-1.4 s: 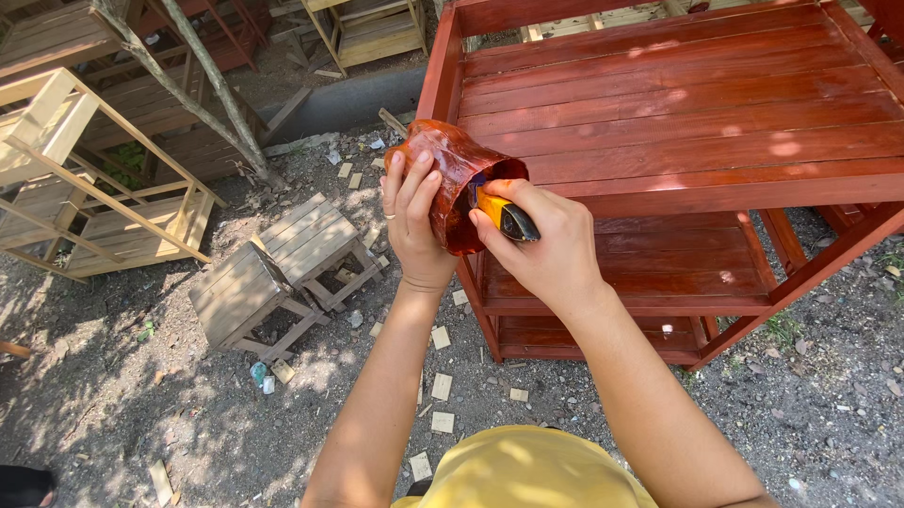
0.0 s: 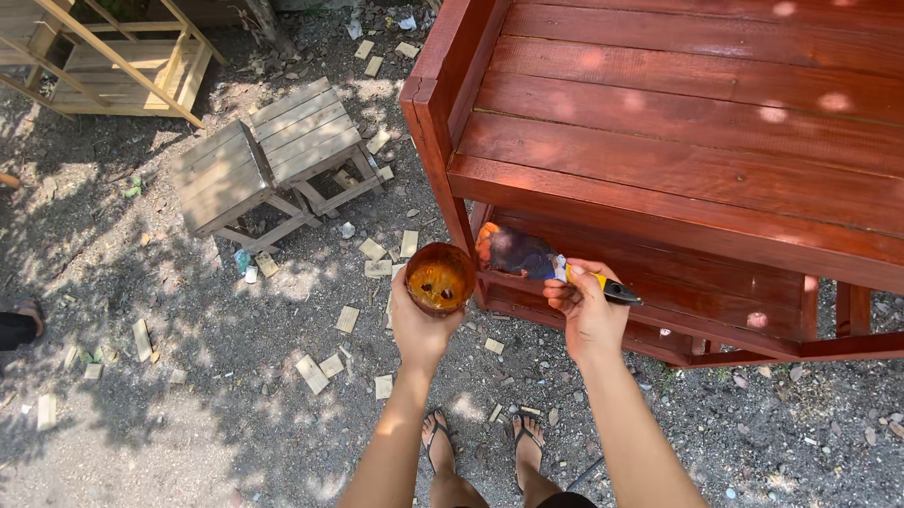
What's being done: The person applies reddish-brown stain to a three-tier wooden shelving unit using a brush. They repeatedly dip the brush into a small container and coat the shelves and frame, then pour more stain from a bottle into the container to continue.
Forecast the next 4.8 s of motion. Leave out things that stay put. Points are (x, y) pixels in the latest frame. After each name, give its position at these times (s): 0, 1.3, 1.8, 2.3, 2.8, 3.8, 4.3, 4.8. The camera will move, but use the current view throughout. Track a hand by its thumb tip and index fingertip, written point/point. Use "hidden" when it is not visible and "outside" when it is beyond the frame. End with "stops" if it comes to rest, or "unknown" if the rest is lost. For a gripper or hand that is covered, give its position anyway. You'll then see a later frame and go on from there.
cut plastic bottle stain cup: (439, 279) (420, 288) (417, 285) (422, 286) (422, 290) (430, 298) (435, 299) (459, 308)
paintbrush with yellow and black handle: (555, 267) (500, 242) (506, 242) (505, 263) (502, 270) (496, 279) (522, 279) (546, 266)
left hand: (462, 306)/(410, 265) (451, 311)/(392, 277) (451, 305)/(390, 273) (455, 305)/(395, 273) (454, 307)/(392, 280) (461, 315)/(403, 288) (466, 317)/(409, 292) (486, 324)/(434, 296)
right hand: (576, 266)/(574, 261) (511, 241)/(507, 233) (513, 243)/(516, 234) (508, 255)/(510, 248) (504, 258)/(507, 248) (494, 266)/(496, 259) (521, 277)/(523, 268) (546, 260)/(545, 250)

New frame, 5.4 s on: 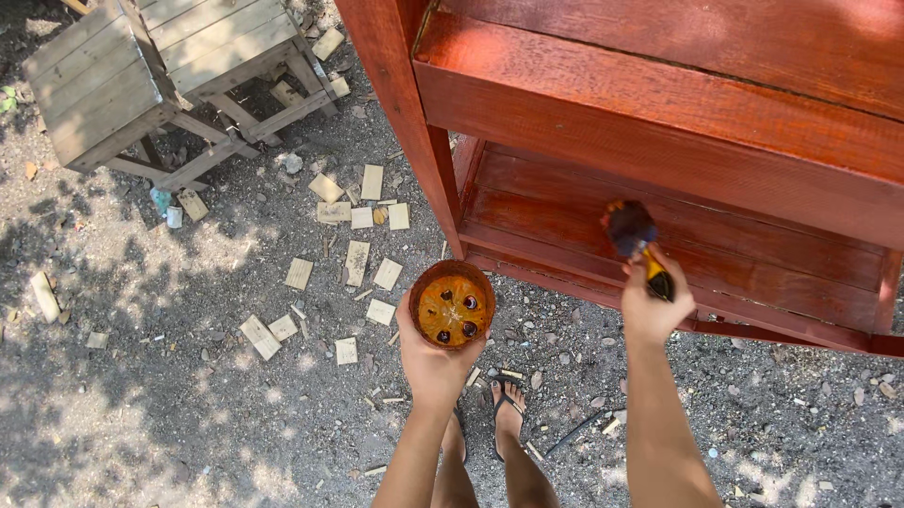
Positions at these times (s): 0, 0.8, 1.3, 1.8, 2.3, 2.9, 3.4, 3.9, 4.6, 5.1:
cut plastic bottle stain cup: (452, 305) (436, 315) (443, 309) (393, 305) (429, 312) (525, 333) (575, 335) (609, 328) (673, 350) (702, 364)
paintbrush with yellow and black handle: (640, 250) (635, 317) (631, 315) (480, 267) (527, 277) (616, 314) (635, 328) (675, 346) (752, 366) (839, 395)
left hand: (488, 332)/(422, 288) (469, 347)/(410, 294) (476, 343)/(418, 285) (433, 331)/(367, 285) (462, 345)/(400, 288) (558, 366)/(499, 305) (611, 370)/(551, 309) (644, 361)/(586, 304) (705, 390)/(649, 326) (727, 402)/(686, 337)
right hand: (640, 254)/(645, 235) (638, 326)/(641, 313) (626, 317)/(633, 309) (474, 274)/(481, 261) (529, 285)/(534, 275) (621, 318)/(623, 316) (641, 334)/(647, 326) (678, 357)/(684, 346) (754, 374)/(757, 369) (839, 401)/(848, 397)

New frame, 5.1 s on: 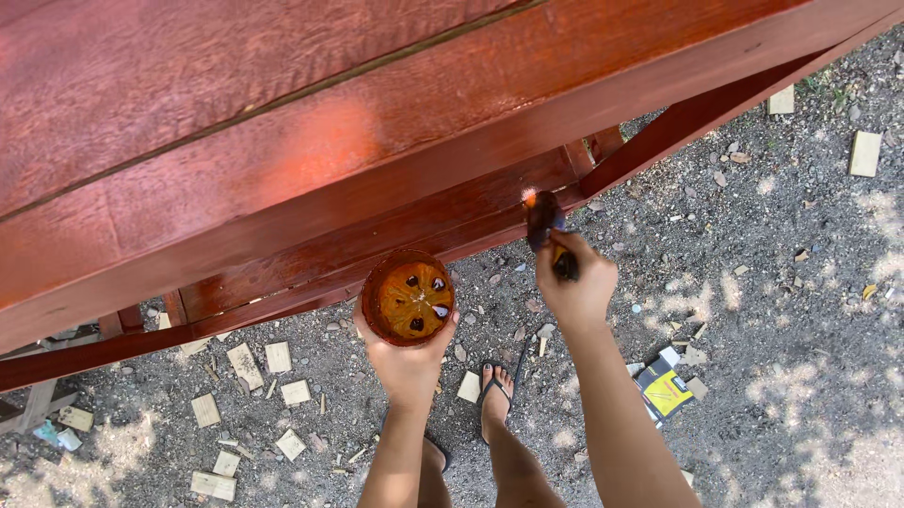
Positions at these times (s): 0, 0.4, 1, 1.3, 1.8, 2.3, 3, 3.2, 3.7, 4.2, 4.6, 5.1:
cut plastic bottle stain cup: (408, 299) (432, 289) (420, 293) (413, 283) (393, 255) (411, 246) (382, 255) (382, 257) (402, 249) (405, 252) (399, 273) (427, 395)
paintbrush with yellow and black handle: (551, 236) (557, 246) (579, 227) (558, 228) (533, 178) (555, 148) (544, 119) (573, 160) (525, 126) (547, 124) (562, 144) (627, 287)
left hand: (454, 314)/(377, 288) (475, 309)/(401, 275) (464, 311)/(394, 279) (460, 300)/(386, 269) (442, 269)/(357, 245) (459, 263)/(350, 236) (427, 267)/(328, 245) (428, 267)/(323, 248) (443, 266)/(346, 241) (449, 263)/(343, 244) (445, 294)/(340, 264) (466, 441)/(353, 367)
right hand: (552, 242)/(559, 233) (559, 278)/(546, 251) (576, 234)/(589, 218) (549, 249)/(547, 212) (533, 172)/(512, 159) (523, 194)/(539, 170) (534, 149)/(523, 141) (546, 161)/(527, 152) (516, 141)/(518, 127) (532, 137)/(531, 126) (532, 158)/(541, 146) (621, 257)/(647, 239)

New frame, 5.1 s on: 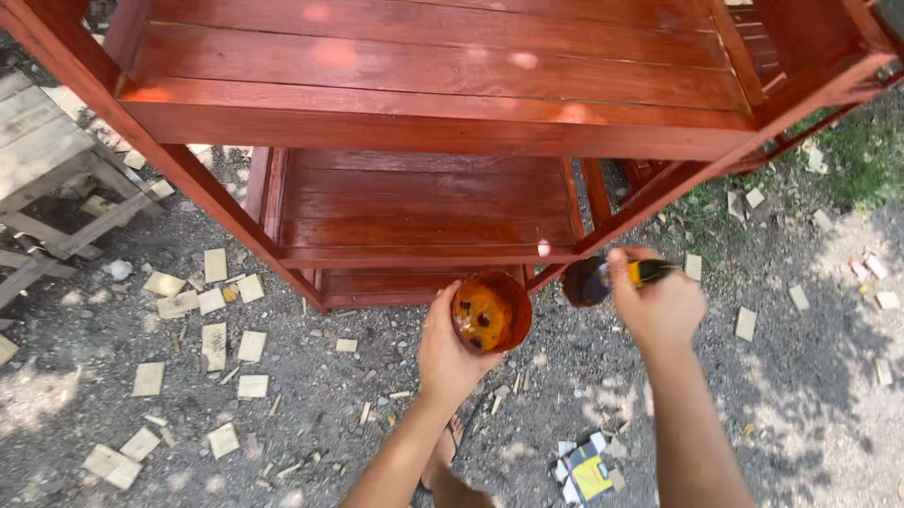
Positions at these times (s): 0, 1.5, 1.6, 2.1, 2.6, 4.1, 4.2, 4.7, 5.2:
cut plastic bottle stain cup: (490, 313) (670, 189) (662, 177) (607, 159) (611, 181) (603, 188) (603, 187) (597, 173) (616, 142)
paintbrush with yellow and black handle: (613, 274) (684, 178) (673, 164) (604, 143) (602, 166) (594, 174) (593, 172) (592, 155) (668, 97)
left hand: (501, 353)/(455, 282) (686, 210)/(646, 169) (680, 194)/(635, 161) (620, 164)/(587, 162) (623, 177)/(593, 192) (614, 181)/(585, 204) (614, 180)/(587, 201) (608, 176)/(583, 186) (616, 151)/(607, 140)
right hand: (614, 255)/(626, 252) (658, 159)/(652, 149) (640, 152)/(635, 132) (539, 137)/(519, 139) (523, 159)/(511, 159) (521, 157)/(492, 166) (518, 156)/(501, 159) (602, 127)/(583, 120) (667, 88)/(661, 91)

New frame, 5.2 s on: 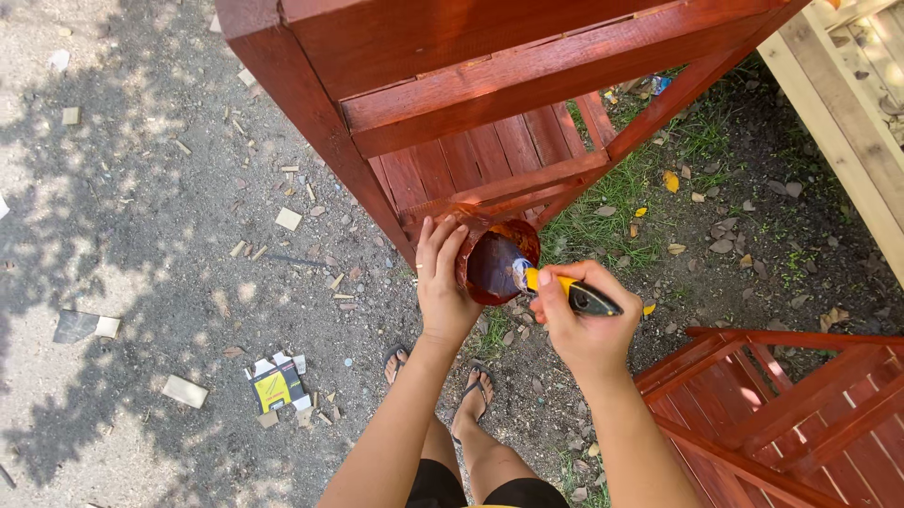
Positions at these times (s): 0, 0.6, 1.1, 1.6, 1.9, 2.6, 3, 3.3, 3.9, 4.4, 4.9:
cut plastic bottle stain cup: (487, 257) (616, 224) outside outside outside hidden hidden outside outside (744, 175) (534, 214)
paintbrush with yellow and black handle: (534, 278) (704, 272) outside outside hidden hidden hidden hidden outside (819, 247) (668, 239)
left hand: (490, 271)/(463, 228) (601, 244)/(604, 186) (834, 158)/outside outside unknown
right hand: (541, 268)/(545, 269) (733, 257)/(728, 250) outside outside unknown

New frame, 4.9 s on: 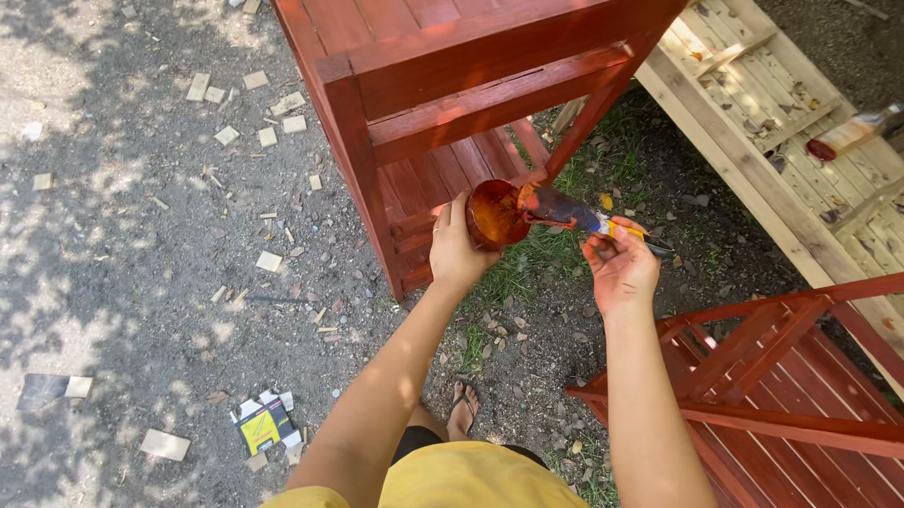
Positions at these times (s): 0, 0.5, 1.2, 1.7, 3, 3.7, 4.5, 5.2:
cut plastic bottle stain cup: (496, 214) (467, 245) (439, 255) (430, 247) (382, 280) (433, 260) (445, 241) (448, 232)
paintbrush with yellow and black handle: (593, 223) (541, 251) (513, 179) (530, 176) (426, 206) (519, 184) (530, 187) (502, 199)
left hand: (501, 253)/(468, 190) (474, 281)/(437, 222) (459, 275)/(411, 250) (451, 263)/(399, 246) (409, 290)/(349, 287) (454, 277)/(402, 257) (465, 257)/(415, 235) (471, 246)/(421, 224)
right hand: (621, 227)/(617, 219) (550, 249)/(552, 243) (515, 172)/(515, 170) (528, 172)/(529, 167) (417, 204)/(421, 198) (515, 188)/(519, 178) (525, 208)/(519, 189) (502, 205)/(502, 193)

